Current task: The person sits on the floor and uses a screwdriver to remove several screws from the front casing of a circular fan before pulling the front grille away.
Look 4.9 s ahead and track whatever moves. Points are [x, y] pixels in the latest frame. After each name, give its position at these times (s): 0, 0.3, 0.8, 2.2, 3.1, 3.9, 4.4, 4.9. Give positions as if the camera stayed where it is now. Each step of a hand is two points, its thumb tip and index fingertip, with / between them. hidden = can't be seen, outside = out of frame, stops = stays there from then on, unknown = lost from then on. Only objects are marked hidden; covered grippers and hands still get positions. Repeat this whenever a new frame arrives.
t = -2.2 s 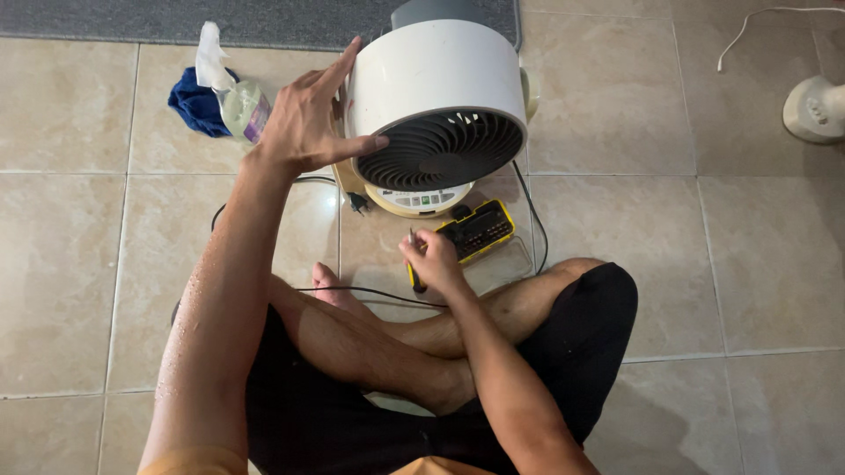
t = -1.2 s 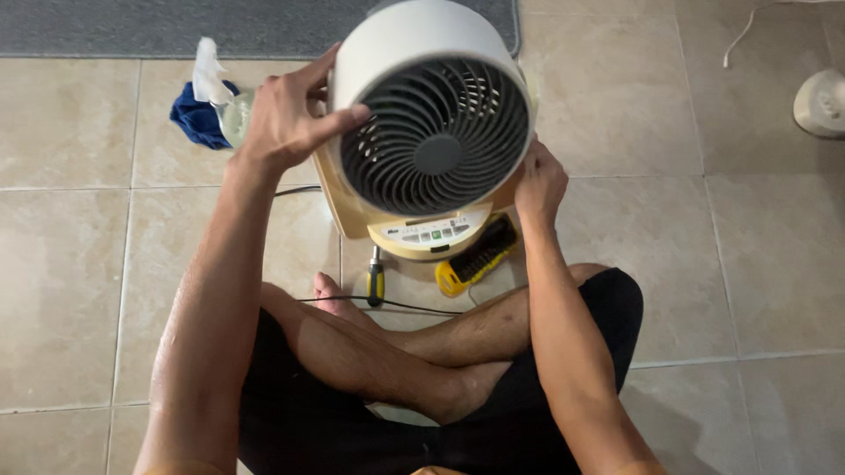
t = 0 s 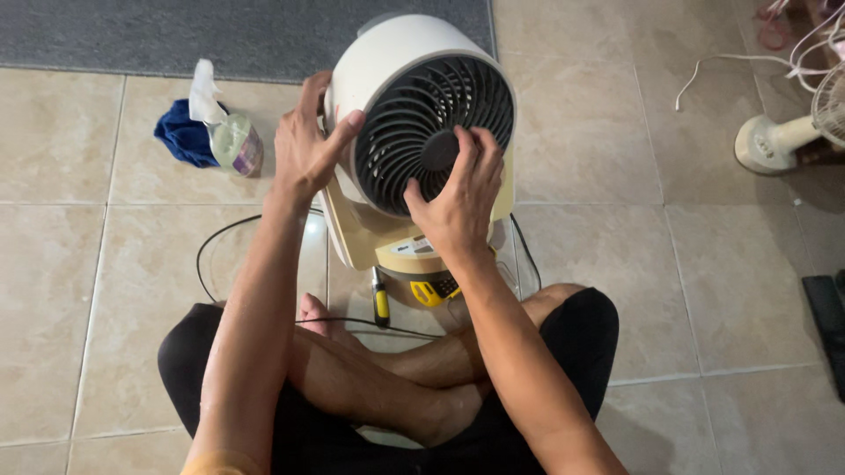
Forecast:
dark gray spiral fan grille: [434, 136] [439, 140] [445, 146] [449, 133] stops
left hand: [362, 114]/[330, 72] [372, 132]/[337, 76] [378, 141]/[344, 78] [344, 91]/[344, 76] [341, 96]/[344, 80] [343, 101]/[346, 86] [341, 100]/[344, 85] [348, 101]/[347, 85]
right hand: [414, 179]/[459, 125] [416, 185]/[454, 134] [420, 189]/[446, 132] [452, 204]/[458, 201] [455, 201]/[459, 200] stops

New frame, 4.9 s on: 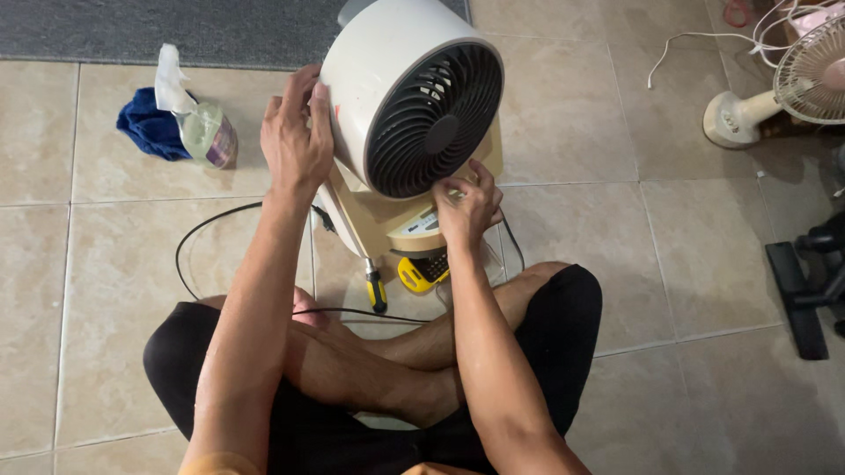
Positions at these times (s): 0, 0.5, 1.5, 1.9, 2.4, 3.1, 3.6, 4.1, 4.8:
dark gray spiral fan grille: [434, 120] [428, 110] [427, 107] [431, 113] [433, 111] [429, 109] stops
yellow and black screwdriver: [374, 286] [374, 286] [406, 289] [489, 218] [477, 208] [470, 208] [470, 197] [483, 198] [459, 168]
left hand: [321, 90]/[319, 72] [315, 88]/[313, 71] [344, 100]/[309, 72] stops
right hand: [437, 189]/[441, 186] [438, 179]/[438, 180] [414, 303]/[411, 277] [487, 224]/[494, 202] [473, 214]/[478, 195] [457, 206]/[474, 186] [453, 200]/[467, 185] [469, 200]/[481, 187] [446, 168]/[452, 178]

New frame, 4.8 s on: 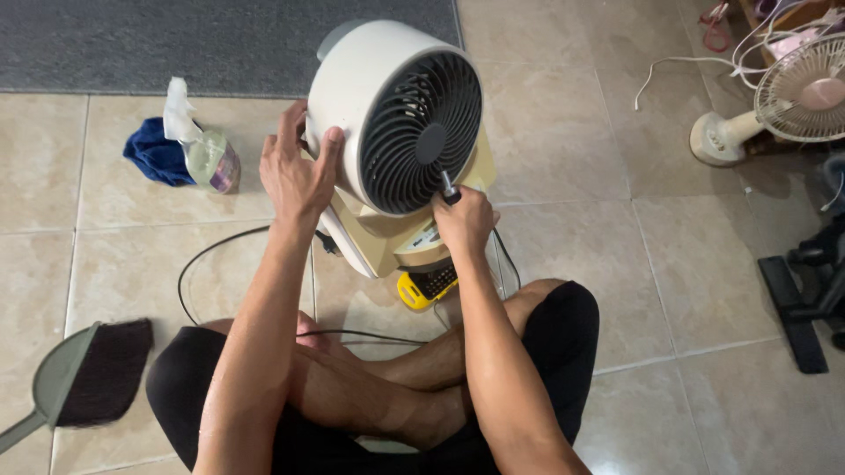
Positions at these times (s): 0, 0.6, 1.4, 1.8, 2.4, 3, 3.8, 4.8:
yellow and black screwdriver: [450, 193] [469, 211] [462, 219] [462, 219] [461, 216] [458, 215] [452, 207] [450, 206]
right hand: [437, 193]/[444, 202] [469, 215]/[473, 210] [455, 220]/[460, 212] [454, 219]/[460, 210] [455, 217]/[459, 211] [454, 214]/[459, 213] [449, 216]/[463, 198] [452, 215]/[462, 201]

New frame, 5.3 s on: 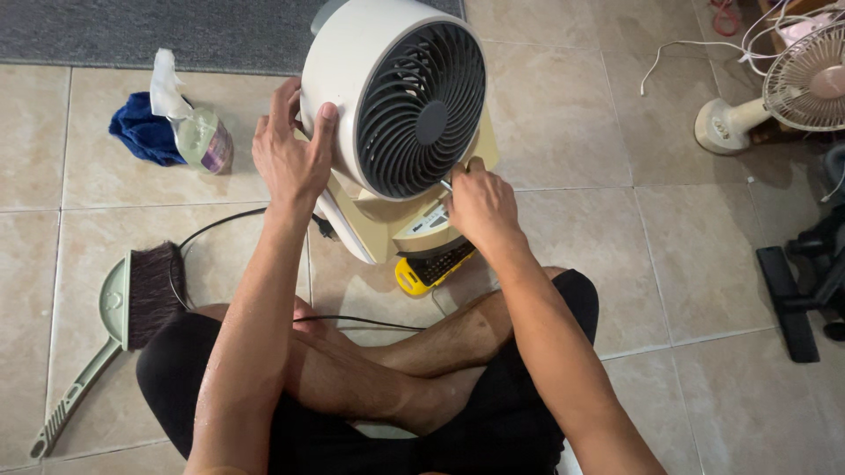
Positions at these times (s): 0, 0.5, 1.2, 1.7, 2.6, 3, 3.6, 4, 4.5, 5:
yellow and black screwdriver: [449, 187] [447, 186] [466, 192] [448, 180] [448, 187] [463, 196] [460, 188] [459, 189] [455, 182] [450, 178]
right hand: [452, 197]/[459, 180] [457, 196]/[457, 182] [455, 192]/[463, 186] [438, 176]/[440, 172] [442, 189]/[449, 180] [462, 204]/[462, 179] [459, 197]/[458, 175] [456, 197]/[456, 176] [461, 192]/[468, 178] [460, 191]/[468, 167]

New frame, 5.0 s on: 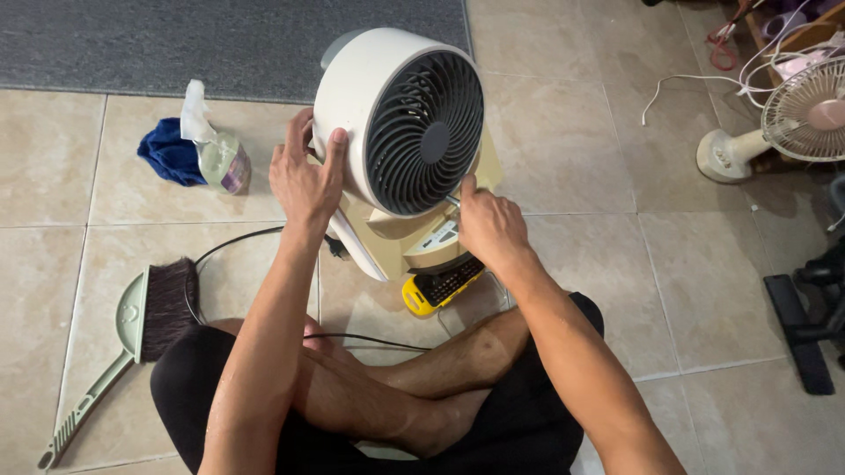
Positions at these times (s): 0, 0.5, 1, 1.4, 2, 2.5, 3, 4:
white circular fan: [401, 145] [402, 145] [400, 144] [399, 144] [398, 143] [400, 145] [402, 145] [371, 133]
dark gray spiral fan grille: [425, 133] [426, 131] [423, 131] [421, 132] [421, 130] [424, 133] [425, 134] [399, 163]
yellow and black screwdriver: [456, 202] [456, 204] [454, 203] [453, 202] [449, 196] [450, 197] [461, 213] [474, 234]
left hand: [345, 130]/[314, 111] [345, 131]/[314, 111] [344, 128]/[313, 109] [341, 129]/[312, 110] [341, 128]/[311, 109] [343, 130]/[312, 110] [342, 130]/[312, 109] [331, 141]/[297, 104]
right hand: [465, 213]/[473, 191] [458, 215]/[471, 198] [457, 214]/[466, 199] [463, 213]/[465, 197] [443, 196]/[447, 195] [440, 199]/[449, 192] [500, 249]/[514, 252] [467, 237]/[472, 244]

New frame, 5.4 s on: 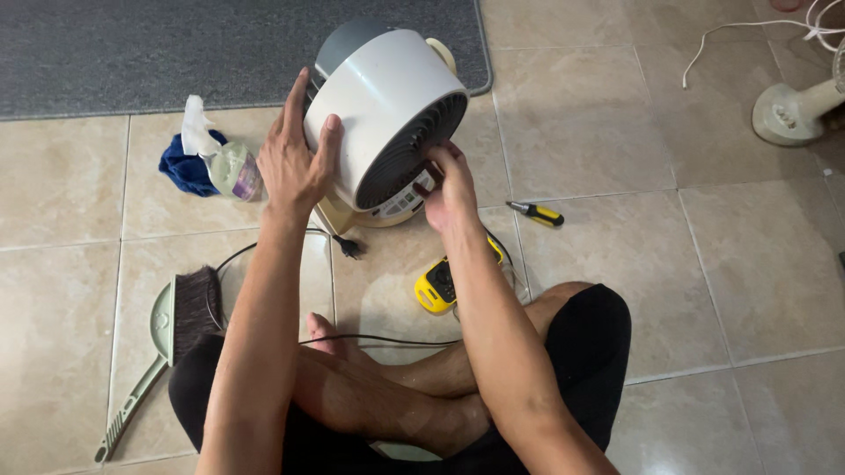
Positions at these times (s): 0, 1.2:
white circular fan: [380, 124] [400, 144]
dark gray spiral fan grille: [412, 150] [453, 184]
left hand: [336, 116]/[300, 68] [429, 246]/[453, 223]
right hand: [437, 147]/[437, 140] [500, 167]/[457, 153]

